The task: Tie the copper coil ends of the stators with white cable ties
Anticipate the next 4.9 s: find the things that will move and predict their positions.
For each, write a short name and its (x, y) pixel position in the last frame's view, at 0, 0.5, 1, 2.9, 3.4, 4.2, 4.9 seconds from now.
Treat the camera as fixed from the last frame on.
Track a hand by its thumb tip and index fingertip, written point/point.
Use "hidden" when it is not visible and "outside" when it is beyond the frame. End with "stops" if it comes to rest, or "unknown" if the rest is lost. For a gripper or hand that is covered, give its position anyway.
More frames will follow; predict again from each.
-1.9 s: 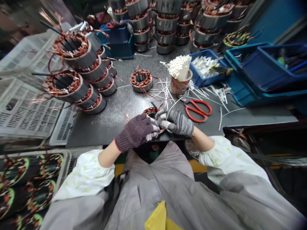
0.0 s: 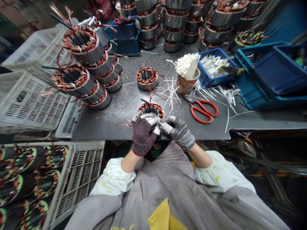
white cable tie: (161, 124) (168, 117) (170, 125) (170, 97) stops
white cable tie: hidden hidden hidden (172, 124) (162, 133) (156, 127) (157, 124)
left hand: (157, 126)/(160, 120) (159, 125)/(159, 122) (161, 124)/(157, 122) (150, 126)/(152, 121) (150, 125)/(152, 121) (151, 124)/(150, 116) (154, 125)/(155, 120)
right hand: (161, 125)/(160, 124) (166, 113)/(166, 120) (157, 119)/(156, 118) (186, 139)/(183, 136) (174, 151)/(172, 152) (160, 133)/(156, 134) (158, 124)/(158, 124)

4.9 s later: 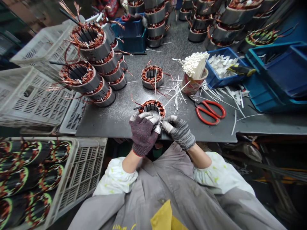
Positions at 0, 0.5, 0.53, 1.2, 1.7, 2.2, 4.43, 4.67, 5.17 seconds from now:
copper-wound stator: (152, 112) (152, 112) (152, 112) (150, 112) (158, 119) (158, 116) (154, 117) (152, 115) (123, 85)
red-handled scissors: (206, 110) (206, 110) (206, 110) (206, 110) (206, 110) (201, 109) (193, 122) (201, 107) (214, 104)
white cable tie: (175, 96) (174, 95) (175, 95) (174, 95) (198, 110) (185, 113) hidden hidden hidden
white cable tie: (162, 123) (162, 123) (162, 123) (159, 117) (159, 116) (159, 114) hidden hidden hidden
left hand: (158, 124)/(160, 119) (159, 126)/(161, 120) (159, 126)/(161, 120) (155, 125)/(156, 120) (163, 133)/(163, 130) (154, 125)/(154, 119) (154, 127)/(154, 118) (162, 127)/(159, 116) (147, 85)/(144, 78)
right hand: (163, 123)/(162, 123) (161, 123)/(159, 123) (161, 123)/(159, 123) (163, 118)/(161, 123) (172, 114)/(169, 115) (199, 112)/(205, 106) (189, 121)/(195, 117) (200, 110)/(204, 105) (189, 120)/(189, 114)

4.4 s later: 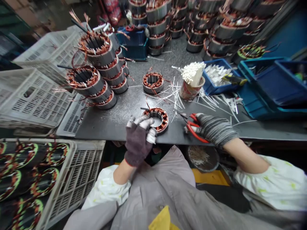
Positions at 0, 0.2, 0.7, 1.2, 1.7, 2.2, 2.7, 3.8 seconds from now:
copper-wound stator: (156, 120) (153, 119) (127, 89) (131, 92) stops
copper-wound stator: (153, 82) (153, 82) (153, 82) (156, 96) (166, 117) (164, 118) (163, 116) (160, 117)
red-handled scissors: (192, 125) (200, 112) (211, 109) stops
left hand: (155, 129)/(155, 121) (162, 131)/(159, 119) (149, 89)/(146, 83) (160, 94)/(154, 96) (160, 127)/(165, 117) (140, 113)/(149, 109) (160, 130)/(166, 121) (162, 129)/(165, 121)
right hand: (188, 125)/(194, 121) (198, 115)/(202, 111) (188, 124)/(188, 119) (189, 123)/(188, 119) (182, 118)/(179, 115) (188, 114)/(183, 106) (161, 128)/(160, 125) (193, 149)/(190, 147)

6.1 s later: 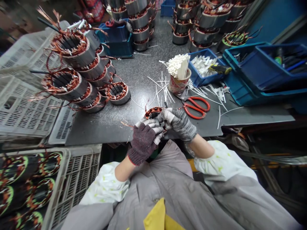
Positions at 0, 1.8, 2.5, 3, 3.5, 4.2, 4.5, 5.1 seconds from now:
copper-wound stator: (155, 119) (149, 117) (150, 117) (149, 117) (149, 117) (148, 118) stops
white cable tie: hidden hidden (160, 129) (158, 128) (168, 120) (174, 124) (172, 113) (166, 110)
left hand: (160, 135)/(163, 130) (151, 130)/(155, 125) (152, 126)/(152, 119) (155, 130)/(158, 123) (157, 127)/(158, 123) (147, 134)/(150, 124) (142, 128)/(147, 126) (153, 142)/(154, 130)

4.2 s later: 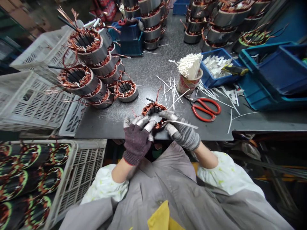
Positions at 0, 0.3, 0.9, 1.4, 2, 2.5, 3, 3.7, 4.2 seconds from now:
white cable tie: (181, 123) (179, 112) (174, 109) (174, 109) (173, 107) (165, 98) (155, 88) (155, 84) (156, 85)
left hand: (152, 132)/(157, 121) (148, 125)/(152, 124) (158, 140)/(160, 127) (173, 153)/(178, 151) (155, 132)/(159, 126) (153, 128)/(158, 121) (154, 126)/(158, 121) (155, 126)/(157, 121) (156, 124)/(156, 116)
right hand: (164, 123)/(156, 118) (160, 121)/(157, 123) (161, 123)/(159, 122) (162, 123)/(160, 123) (162, 121)/(159, 121) (176, 93)/(175, 88) (209, 61)/(200, 64) (173, 147)/(169, 148) (170, 141)/(164, 141)

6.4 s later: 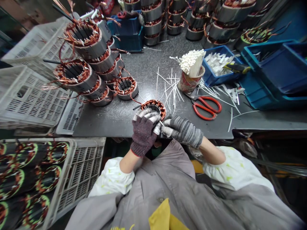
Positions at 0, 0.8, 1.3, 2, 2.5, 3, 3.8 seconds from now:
copper-wound stator: (153, 112) (162, 118) (160, 116) (160, 115) (159, 115) (158, 115) (156, 116)
red-handled scissors: (202, 105) (202, 105) (210, 105) (189, 127) (187, 128) (187, 121) (199, 109)
white cable tie: (157, 81) (157, 100) (158, 111) (155, 109) (155, 109) (155, 117) hidden
white cable tie: (162, 124) (184, 111) (184, 107) (178, 117) hidden hidden hidden
left hand: (159, 125)/(160, 118) (165, 129)/(164, 129) (156, 124)/(155, 124) (155, 123)/(154, 123) (155, 124)/(154, 123) (153, 123)/(154, 122) (167, 131)/(162, 121)
right hand: (164, 126)/(166, 129) (200, 100)/(191, 102) (202, 104)/(205, 103) (182, 129)/(187, 121) (182, 130)/(187, 123) (180, 123)/(187, 118) (198, 107)/(202, 104)

